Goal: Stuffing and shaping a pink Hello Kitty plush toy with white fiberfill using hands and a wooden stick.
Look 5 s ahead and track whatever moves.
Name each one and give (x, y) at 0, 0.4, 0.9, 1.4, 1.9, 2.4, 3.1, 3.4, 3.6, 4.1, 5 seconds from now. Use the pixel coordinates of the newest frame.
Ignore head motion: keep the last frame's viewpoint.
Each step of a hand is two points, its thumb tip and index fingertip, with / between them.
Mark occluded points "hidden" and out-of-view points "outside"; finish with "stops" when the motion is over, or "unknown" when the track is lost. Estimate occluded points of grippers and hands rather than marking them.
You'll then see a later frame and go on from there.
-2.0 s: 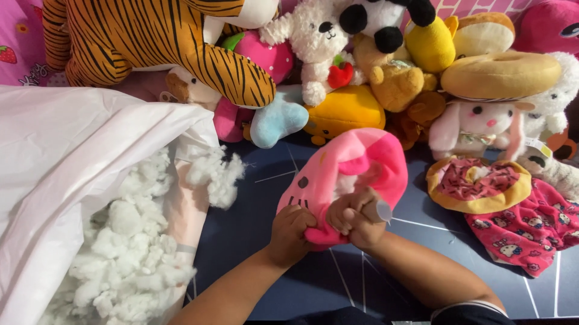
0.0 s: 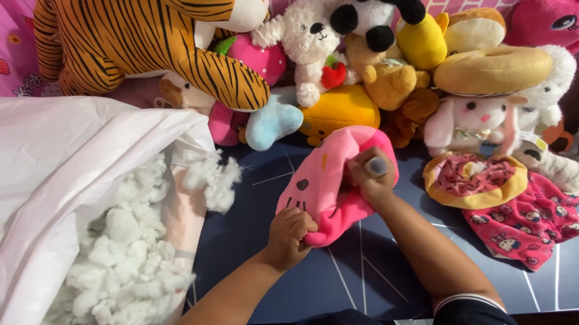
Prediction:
wooden stuffing stick: (367, 169) (379, 165) (372, 167) (366, 184) (361, 189) (361, 202) (391, 212) (363, 212) (399, 213) (396, 202) (399, 182)
left hand: (320, 227)/(313, 233) (327, 230)/(314, 235) (326, 229)/(314, 233) (326, 232)/(314, 234) (328, 232)/(314, 236) (325, 233)/(315, 231) (328, 236)/(314, 234) (326, 241)/(310, 232) (326, 236)/(312, 233) (325, 241)/(311, 232) (327, 246)/(310, 235)
right hand: (356, 169)/(361, 166) (369, 159)/(368, 162) (365, 164)/(364, 164) (355, 185)/(362, 181) (349, 193)/(359, 188) (347, 207)/(361, 204) (392, 205)/(411, 207) (351, 212)/(363, 215) (410, 205)/(421, 214) (402, 197)/(412, 200) (405, 171)/(411, 179)

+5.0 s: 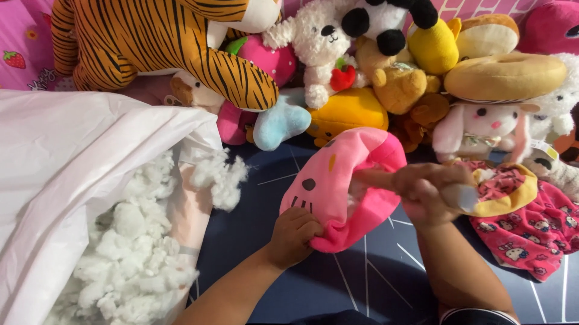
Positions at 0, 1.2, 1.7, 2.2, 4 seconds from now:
wooden stuffing stick: (408, 185) (393, 155) (372, 170) (373, 198) (366, 197)
left hand: (334, 246)/(317, 235) (328, 229)/(318, 234) (324, 227)/(314, 233) (325, 235)/(316, 236) (325, 234)/(315, 235)
right hand: (414, 174)/(420, 182) (382, 152)/(390, 149) (359, 169)/(369, 168) (364, 201)/(374, 198) (354, 195)/(365, 195)

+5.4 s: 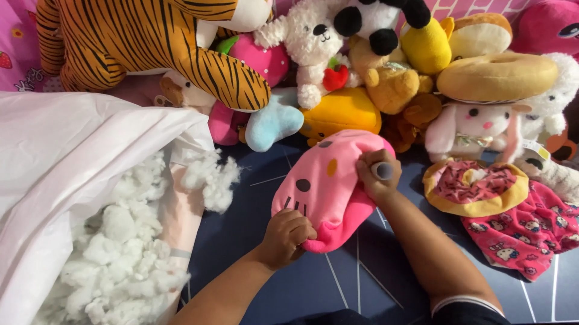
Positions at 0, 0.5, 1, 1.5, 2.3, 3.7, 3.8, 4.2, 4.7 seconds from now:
wooden stuffing stick: (375, 169) (357, 182) (361, 191) (377, 208) (359, 201) (380, 168) (392, 177) (395, 166) (373, 198)
right hand: (361, 164)/(366, 163) (345, 182)/(354, 183) (347, 194)/(350, 191) (371, 214)/(367, 210) (347, 203)/(358, 202) (366, 167)/(374, 166) (383, 172)/(395, 171) (385, 164)/(392, 163) (361, 199)/(370, 198)

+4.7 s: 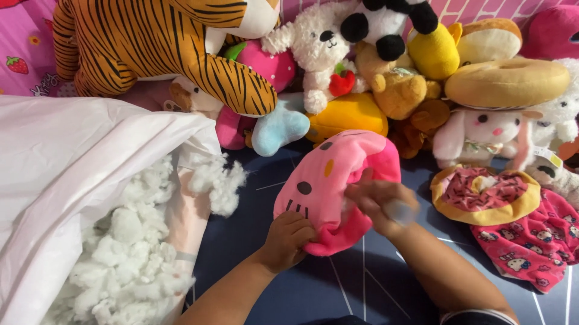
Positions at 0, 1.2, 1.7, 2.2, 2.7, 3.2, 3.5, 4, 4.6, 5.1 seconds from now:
wooden stuffing stick: (375, 200) (357, 221) (367, 211) (386, 204) (394, 191) (408, 191) (394, 169) (372, 197) (376, 245) (368, 229)
right hand: (362, 200)/(371, 200) (344, 228)/(356, 227) (358, 216)/(369, 217) (375, 205)/(394, 204) (388, 192)/(381, 190) (404, 192)/(412, 195) (380, 170)/(379, 166) (357, 200)/(368, 200) (374, 260)/(385, 257) (363, 239)/(381, 242)

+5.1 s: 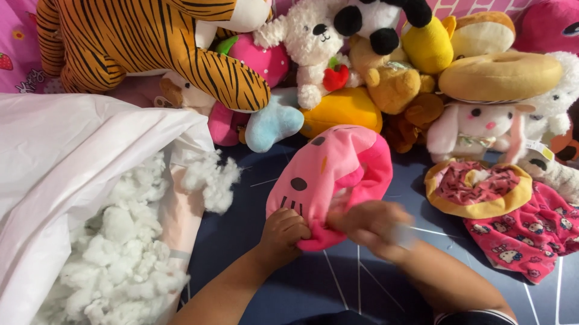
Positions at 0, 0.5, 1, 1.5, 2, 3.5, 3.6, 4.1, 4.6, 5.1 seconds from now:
wooden stuffing stick: (365, 227) (355, 203) (349, 193) (350, 189) (363, 185) (375, 218) (389, 207) (378, 190) (363, 188) (350, 199)
left hand: (314, 232)/(306, 237) (317, 237)/(308, 239) (314, 233)/(305, 238) (313, 233)/(306, 237) (315, 234)/(308, 236) (320, 234)/(306, 232) (322, 237)/(308, 234) (321, 236)/(308, 236) (327, 240)/(308, 238) (328, 240)/(307, 237)
right hand: (361, 236)/(378, 239) (345, 207)/(349, 201) (340, 196)/(352, 195) (342, 192)/(353, 192) (352, 185)/(366, 187) (378, 230)/(393, 227) (378, 217)/(384, 218) (374, 196)/(374, 200) (356, 193)/(353, 190) (345, 202)/(358, 200)

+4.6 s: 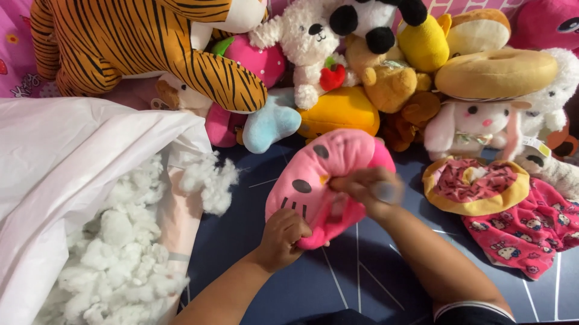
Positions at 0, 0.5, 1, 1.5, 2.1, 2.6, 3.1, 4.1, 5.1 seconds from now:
wooden stuffing stick: (360, 187) (347, 198) (355, 182) (351, 195) (391, 194) (394, 197) (383, 189) (355, 198) (392, 184)
left hand: (325, 239)/(306, 237) (326, 239)/(305, 236) (325, 236)/(306, 235) (325, 236)/(306, 232) (322, 238)/(308, 236) (323, 238)/(309, 236) (324, 239)/(309, 237) (326, 238)/(308, 235) (315, 227)/(306, 237)
right hand: (354, 192)/(351, 189) (342, 201)/(355, 199) (351, 179)/(363, 177) (344, 197)/(357, 198) (392, 202)/(406, 200) (389, 204)/(393, 204) (378, 194)/(392, 192) (340, 206)/(344, 200) (380, 182)/(386, 180)

